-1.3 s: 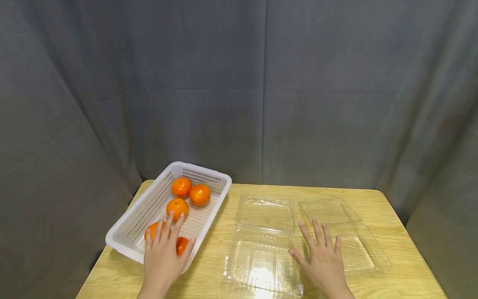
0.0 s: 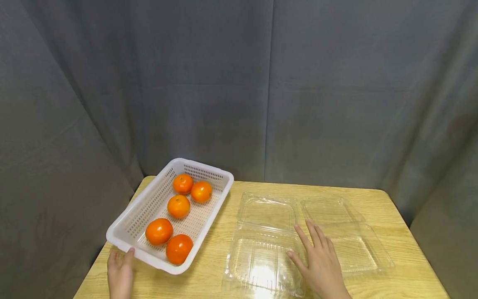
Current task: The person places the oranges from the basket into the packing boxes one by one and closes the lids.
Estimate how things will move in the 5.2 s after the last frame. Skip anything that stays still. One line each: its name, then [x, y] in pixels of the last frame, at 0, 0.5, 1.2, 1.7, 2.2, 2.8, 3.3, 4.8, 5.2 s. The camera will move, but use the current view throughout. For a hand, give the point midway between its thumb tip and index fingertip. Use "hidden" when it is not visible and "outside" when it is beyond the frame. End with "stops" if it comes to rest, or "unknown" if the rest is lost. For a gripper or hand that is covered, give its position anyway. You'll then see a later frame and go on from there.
left hand: [129, 242] [137, 242] stops
right hand: [289, 233] [274, 227] [245, 216] [219, 214] [202, 221] [185, 223] [183, 226] [182, 243] [181, 245]

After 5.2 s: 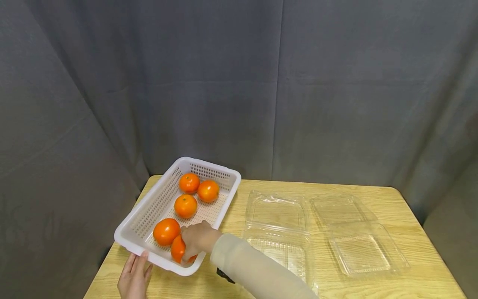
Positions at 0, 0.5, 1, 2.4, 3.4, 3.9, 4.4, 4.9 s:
orange: [183, 248] [181, 240] [181, 238] [245, 236] [258, 247] [258, 239] [253, 236] [256, 234]
right hand: [189, 245] [187, 235] [187, 232] [244, 233] [258, 244] [258, 235] [254, 232] [252, 226]

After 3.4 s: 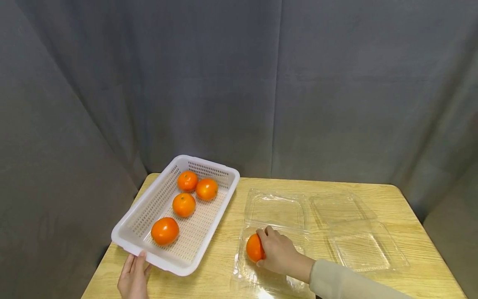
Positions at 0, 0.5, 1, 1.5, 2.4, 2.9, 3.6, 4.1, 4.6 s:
orange: [257, 248] [257, 240] [252, 236] [254, 233] stops
right hand: [257, 243] [257, 234] [253, 231] [251, 225] [222, 221] [202, 221] [173, 223] [168, 215] [166, 219]

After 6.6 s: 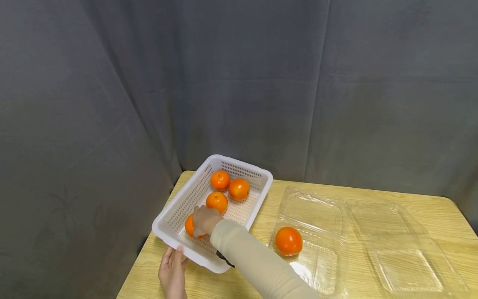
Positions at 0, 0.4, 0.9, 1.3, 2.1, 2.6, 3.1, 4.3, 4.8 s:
orange: [195, 225] [195, 222] [199, 222] [207, 228] [260, 250] [296, 257] [316, 252] [305, 270] [304, 271]
right hand: [202, 221] [201, 216] [204, 215] [210, 224] [257, 245] [292, 252] [311, 247] [298, 262] [299, 262]

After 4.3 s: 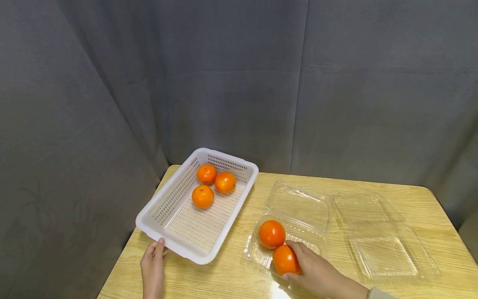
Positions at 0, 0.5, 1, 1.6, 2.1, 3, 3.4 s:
right hand: [282, 252] [282, 252] [282, 247] [274, 237] [262, 223] [239, 185] [232, 177]

